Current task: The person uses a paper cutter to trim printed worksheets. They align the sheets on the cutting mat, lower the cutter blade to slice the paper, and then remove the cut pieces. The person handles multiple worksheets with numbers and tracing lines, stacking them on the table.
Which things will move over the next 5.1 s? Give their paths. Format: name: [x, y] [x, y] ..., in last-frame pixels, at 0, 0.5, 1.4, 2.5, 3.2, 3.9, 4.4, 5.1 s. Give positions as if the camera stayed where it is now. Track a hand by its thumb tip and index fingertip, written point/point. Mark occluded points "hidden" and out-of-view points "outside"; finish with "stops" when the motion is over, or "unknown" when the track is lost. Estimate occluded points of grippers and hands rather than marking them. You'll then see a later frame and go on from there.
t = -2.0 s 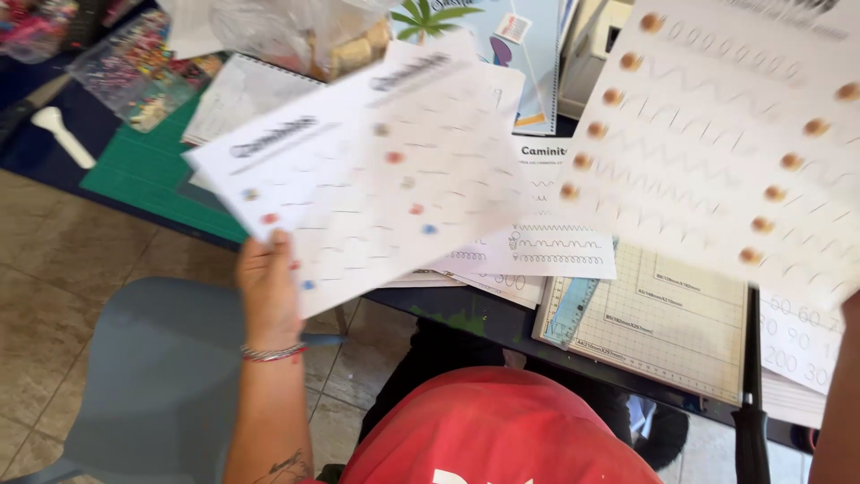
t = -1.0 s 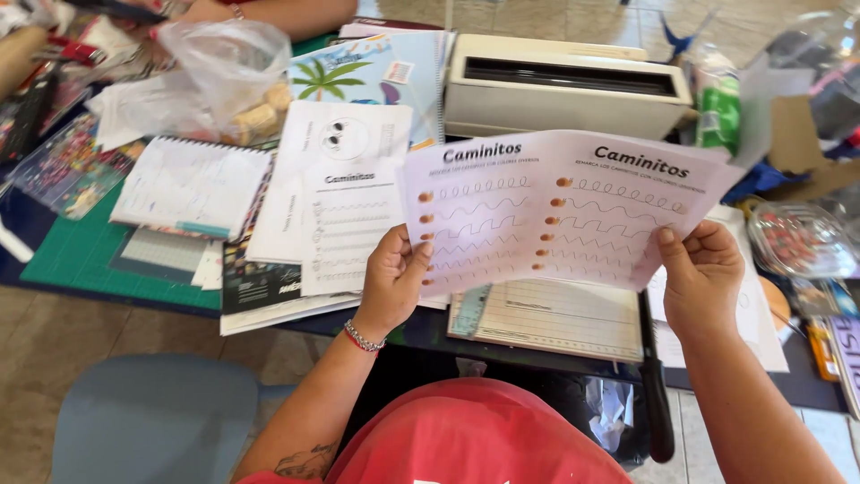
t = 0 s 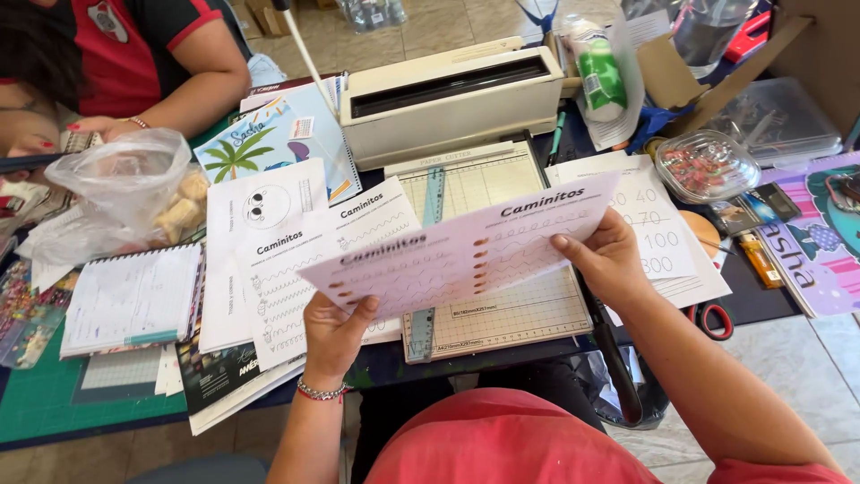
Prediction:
Caminitos worksheets with orange pictures: [473, 255] [490, 241] [279, 238] [549, 260] [581, 239] [552, 210] [550, 209] [550, 203]
black paper cutter blade arm: [599, 316] [599, 316] [589, 300] [614, 42] stops
left hand: [376, 294]/[367, 270] [385, 296]/[380, 284] [262, 311]/[248, 296] [453, 274]/[451, 283] [460, 241]/[449, 215] [489, 282]/[462, 213] [495, 306]/[471, 203] [493, 288]/[474, 211]
right hand: [553, 234]/[568, 218] [566, 230]/[582, 208] [608, 395]/[615, 363] [770, 306]/[694, 292] [643, 271]/[653, 268] [618, 241]/[619, 251] [620, 239]/[620, 248] [654, 217]/[677, 192]

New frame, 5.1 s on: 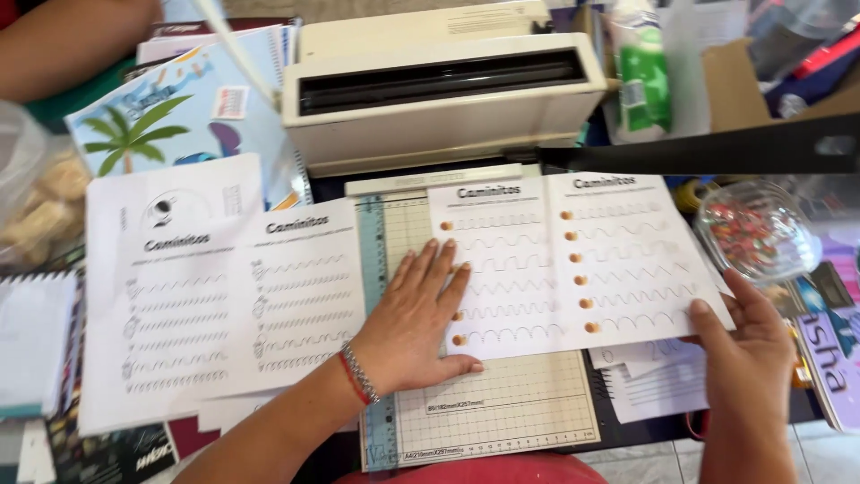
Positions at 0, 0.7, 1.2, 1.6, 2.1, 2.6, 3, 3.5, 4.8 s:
left hand: [485, 369]/[469, 266] [484, 372]/[467, 267] [484, 373]/[470, 268] [488, 370]/[470, 263] [448, 346]/[430, 246] [417, 291]/[410, 251] [414, 279]/[416, 250] [420, 280]/[417, 252] [470, 349]/[464, 297]
right hand: [695, 305]/[725, 273] [678, 305]/[699, 272] [677, 307]/[695, 272] [676, 305]/[695, 272] [676, 303]/[697, 268] [681, 301]/[702, 268] [684, 297]/[697, 267] [677, 299]/[695, 267] [676, 304]/[695, 270]

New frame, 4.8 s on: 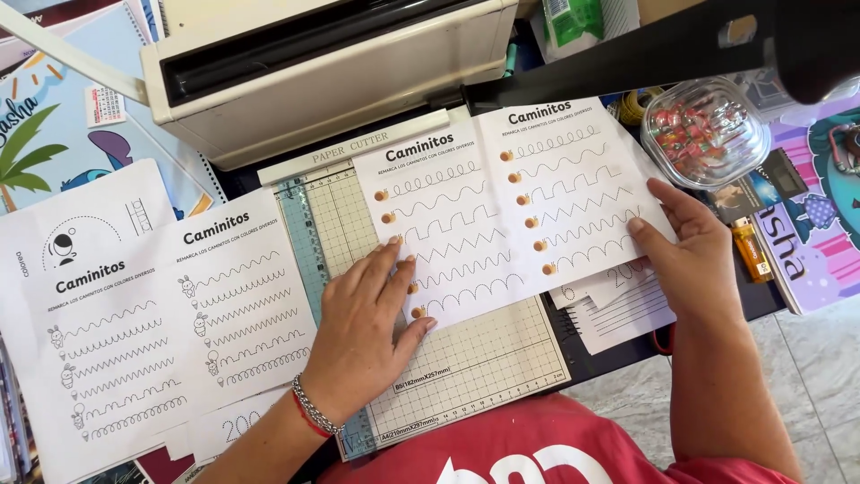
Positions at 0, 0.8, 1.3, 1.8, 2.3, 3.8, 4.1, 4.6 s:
right hand: [631, 224]/[647, 183] [631, 223]/[650, 182] [632, 226]/[660, 181] [516, 318]/[511, 261] [522, 324]/[517, 276] [556, 278]/[561, 280] stops

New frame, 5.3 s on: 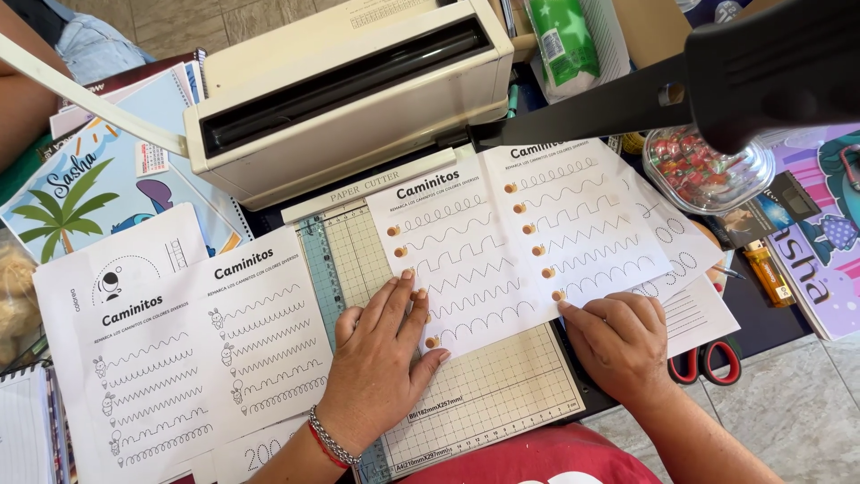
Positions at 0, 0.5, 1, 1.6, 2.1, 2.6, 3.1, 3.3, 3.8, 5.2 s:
black paper cutter blade arm: [669, 98] [669, 98] [669, 98] [669, 98] [651, 159] [638, 321] [628, 352] [631, 316] [631, 316] [628, 356]
left hand: [444, 350]/[423, 296] [445, 351]/[425, 297] [447, 351]/[424, 297] [444, 351]/[422, 300] [441, 345]/[421, 296] [443, 342]/[423, 293] [444, 340]/[425, 292] [444, 340]/[426, 291] [444, 346]/[423, 295] [510, 285]/[486, 211]
right hand: [561, 304]/[563, 306] [562, 304]/[564, 307] [563, 306]/[564, 308] [594, 332]/[590, 300] unknown

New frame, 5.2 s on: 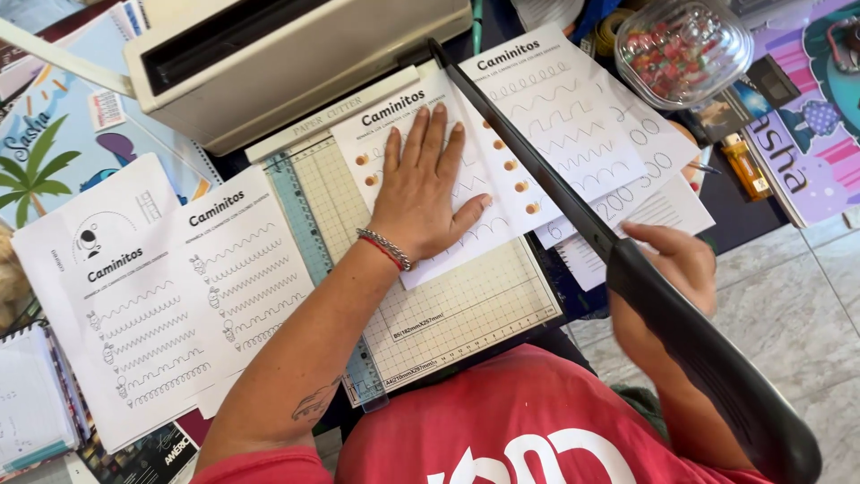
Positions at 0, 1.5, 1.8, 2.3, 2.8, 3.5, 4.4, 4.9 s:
Caminitos worksheets with orange pictures: [486, 159] [489, 161] [494, 161] [489, 164] [432, 179] [428, 182] [420, 183] [437, 167]
cut half of Caminitos worksheets with orange pictures: hidden hidden hidden [562, 149] [568, 131] [579, 98] hidden hidden
black paper cutter blade arm: [598, 239] [582, 254] [564, 267] [546, 265] [554, 260] stops
left hand: [489, 199]/[458, 126] [506, 217]/[456, 105] [508, 214]/[459, 107] [509, 217]/[460, 108] [504, 212]/[457, 110] [449, 258]/[410, 177] [346, 195]/[337, 183] [349, 152]/[369, 154]
right hand: [619, 260]/[618, 260] [675, 382]/[686, 354] [623, 375]/[621, 315] [584, 359]/[591, 315] [581, 211]/[563, 167] [638, 153]/[623, 119] [437, 192]/[462, 120] [479, 144]/[495, 89]

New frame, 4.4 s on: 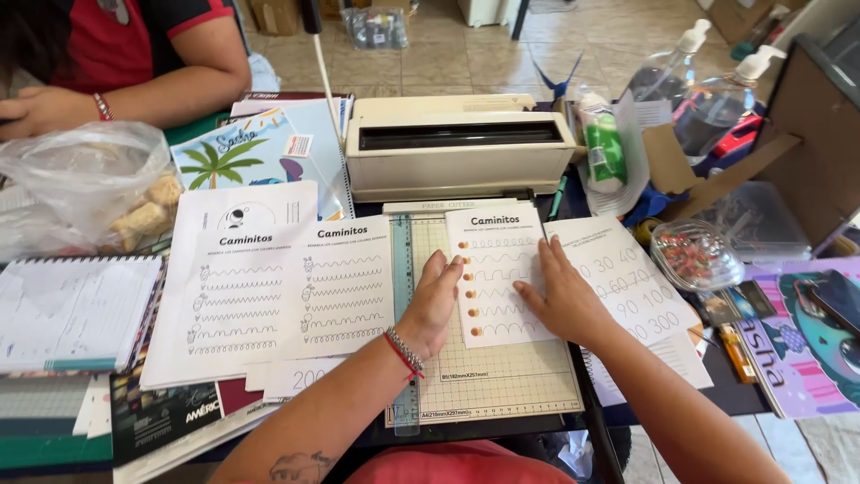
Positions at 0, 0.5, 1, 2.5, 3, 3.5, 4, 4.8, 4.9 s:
Caminitos worksheets with orange pictures: [505, 274] [513, 272] [517, 274] [529, 303] [527, 313] [503, 261] [492, 275] [451, 281] [448, 279]
black-and-white Caminitos worksheet: [289, 293] [289, 293] [289, 293] [289, 293] [289, 293] [289, 293] [281, 273] [294, 269] [291, 262]
left hand: [464, 257]/[444, 253] [463, 237]/[467, 245] [480, 240]/[446, 235] [460, 330]/[464, 311] [459, 332]/[465, 325] [367, 355]/[380, 306] [299, 324]/[311, 302] [341, 338]/[338, 299] [326, 325]/[335, 306]
right hand: [515, 285]/[542, 247] [549, 267]/[566, 239] [552, 272]/[570, 241] [556, 306]/[583, 272] [546, 311]/[560, 283] [518, 289]/[530, 259] [503, 293]/[513, 265] [465, 288]/[469, 264] [464, 288]/[470, 265]

